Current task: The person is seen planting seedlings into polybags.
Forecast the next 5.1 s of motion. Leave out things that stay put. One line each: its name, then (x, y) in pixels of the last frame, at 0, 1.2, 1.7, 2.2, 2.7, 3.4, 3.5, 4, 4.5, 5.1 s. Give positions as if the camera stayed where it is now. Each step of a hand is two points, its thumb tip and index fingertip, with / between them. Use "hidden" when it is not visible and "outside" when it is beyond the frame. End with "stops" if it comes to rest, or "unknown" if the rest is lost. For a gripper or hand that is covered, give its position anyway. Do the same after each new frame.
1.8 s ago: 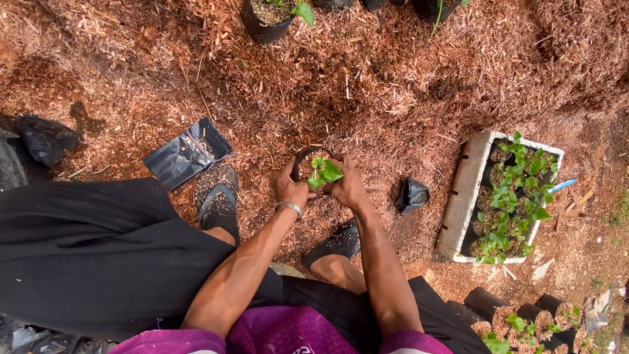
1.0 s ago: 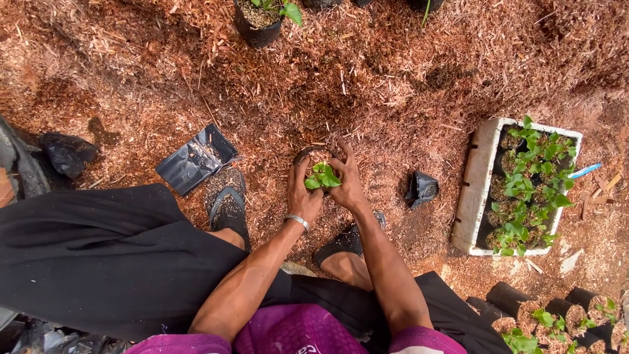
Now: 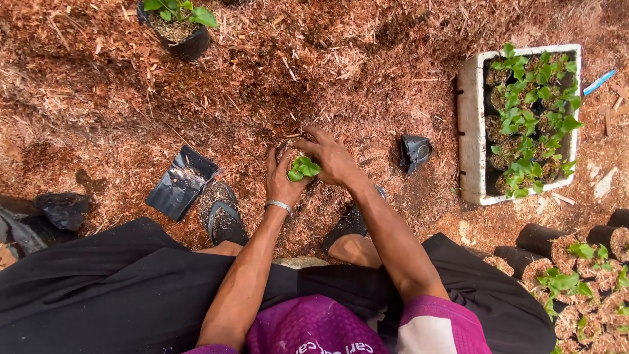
black polybag with seedling: (296, 160) (292, 157) (296, 160) (297, 160) (297, 162) (301, 161) (301, 159) (296, 158) (299, 161) (312, 163)
left hand: (312, 179)/(289, 151) (310, 173)/(300, 155) (309, 171)/(299, 156) (309, 171)/(289, 151) (309, 180)/(299, 149) (304, 177)/(300, 143) (298, 177)/(299, 141) (305, 175)/(293, 145) (295, 176)/(286, 135) (320, 177)/(294, 132)
right hand: (303, 171)/(299, 148) (308, 152)/(299, 130) (337, 146)/(333, 132) (307, 150)/(298, 146) (312, 154)/(308, 150) (324, 182)/(316, 143) (329, 172)/(321, 147) (313, 153)/(303, 140) (350, 141)/(330, 129) (316, 190)/(334, 171)

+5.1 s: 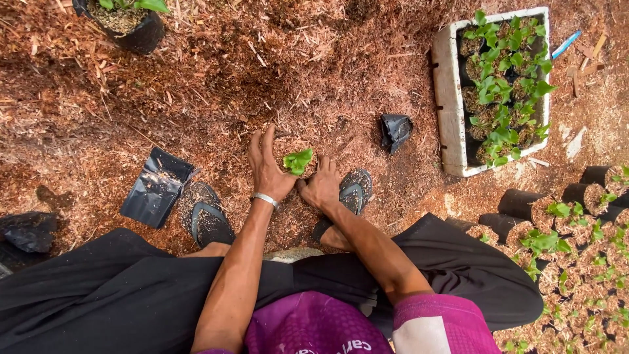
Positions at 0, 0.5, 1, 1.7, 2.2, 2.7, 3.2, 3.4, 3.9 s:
black polybag with seedling: (294, 155) (258, 156) (198, 156) (245, 127) (229, 144) (193, 201) (313, 199) (356, 192) (373, 194)
left hand: (304, 168)/(270, 125) (302, 162)/(280, 136) (302, 168)/(285, 136) (310, 170)/(301, 154) (300, 167)/(293, 150) (284, 171)/(281, 143) (295, 152)/(291, 139) (296, 155)/(293, 147) (273, 162)/(277, 161)
right hand: (303, 182)/(319, 161) (322, 163)/(319, 163) (327, 131)/(312, 122) (317, 141)/(312, 138) (315, 143)/(306, 142) (307, 163)/(293, 158) (323, 178)/(318, 174) (314, 189)/(314, 190) (329, 198)/(330, 191)

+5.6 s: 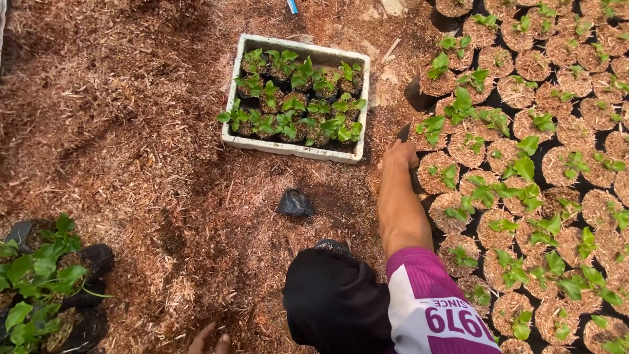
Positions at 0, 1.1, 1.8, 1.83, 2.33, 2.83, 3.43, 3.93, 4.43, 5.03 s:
black polybag with seedling: (425, 134) (397, 217) (397, 217) (397, 217) (397, 217) hidden hidden hidden hidden hidden
white foam box of seedlings: (297, 98) (326, 128) (290, 139) (295, 143) (333, 175) (175, 278) outside outside outside outside
left hand: (226, 334)/(212, 323) (240, 349)/(224, 321) outside/(223, 330) outside/(222, 329) outside/(209, 336) outside outside outside outside outside
right hand: (400, 163)/(402, 142) (394, 167)/(394, 167) (368, 168)/(368, 166) (369, 169)/(369, 169) (422, 177)/(418, 187) (375, 203)/(368, 205) (117, 169)/(153, 149) (94, 173)/(142, 165) (133, 196)/(162, 161) (167, 329)/(167, 336)

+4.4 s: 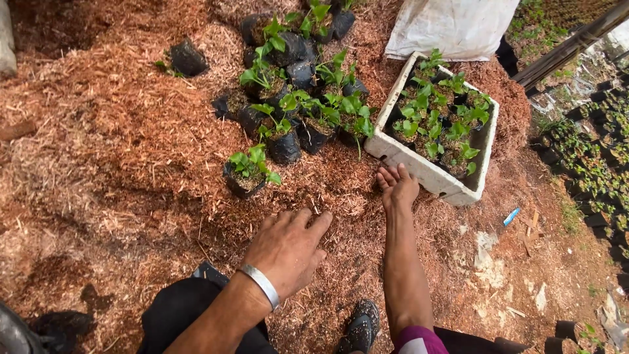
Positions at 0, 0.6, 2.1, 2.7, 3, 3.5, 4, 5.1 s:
empty black polybag: (208, 273) hidden hidden (150, 286) (148, 289) (136, 288) (164, 274) (300, 229)
left hand: (322, 255)/(324, 213) (266, 238)/(264, 197) (267, 248)/(265, 200) (280, 269)/(282, 222) (277, 273)/(283, 224) (277, 272)/(281, 223) (268, 263)/(271, 219) (303, 216)/(277, 233)
right hand: (402, 166)/(411, 172) (313, 215)/(310, 217) (187, 299)/(181, 276) (153, 267)/(149, 250) (172, 243)/(171, 229) (184, 238)/(180, 231) (227, 250)/(219, 252) (325, 215)/(335, 209)

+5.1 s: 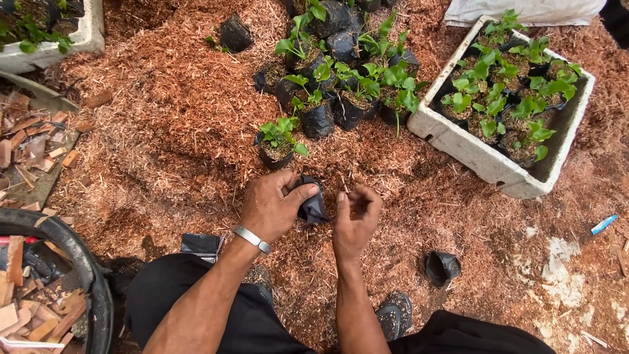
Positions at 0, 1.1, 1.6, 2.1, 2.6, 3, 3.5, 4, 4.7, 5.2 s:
empty black polybag: (310, 201) (320, 196) (314, 195) (312, 199) (318, 205) (306, 202) (294, 204) (283, 202) (299, 208) (292, 210)
left hand: (314, 189)/(288, 202) (298, 210)/(301, 207) (298, 225)/(306, 204) (313, 222)/(323, 213) (328, 233)/(345, 222) (321, 228)/(329, 210) (305, 233)/(302, 226) (300, 206)/(291, 209) (301, 234)/(305, 218) (287, 224)/(276, 218)
right hand: (344, 194)/(355, 188) (348, 201)/(344, 196) (319, 208)/(311, 212) (301, 218)/(303, 218) (338, 205)/(323, 194) (304, 212)/(306, 207) (292, 219)/(315, 197) (287, 228)/(292, 224) (296, 215)/(301, 213) (295, 233)/(282, 232)

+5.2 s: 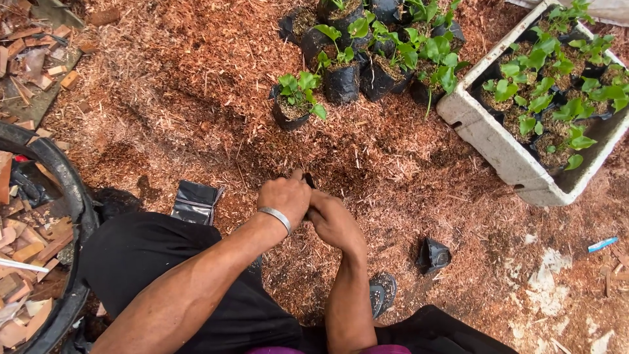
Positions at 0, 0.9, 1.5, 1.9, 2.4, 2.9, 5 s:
empty black polybag: (308, 185) (311, 198) (307, 189) (304, 178) (308, 183) (304, 192) (312, 214)
left hand: (300, 199)/(289, 190) (295, 194)/(305, 181) (287, 185)/(302, 167) (281, 180)/(297, 163) (286, 186)/(302, 170) (282, 200)/(301, 180) (295, 208)/(304, 201)
right hand: (309, 210)/(294, 206) (349, 175)/(367, 170) (353, 213)/(372, 208) (365, 224)/(396, 214) (359, 207)/(396, 194) (351, 219)/(370, 204) (326, 225)/(350, 210)

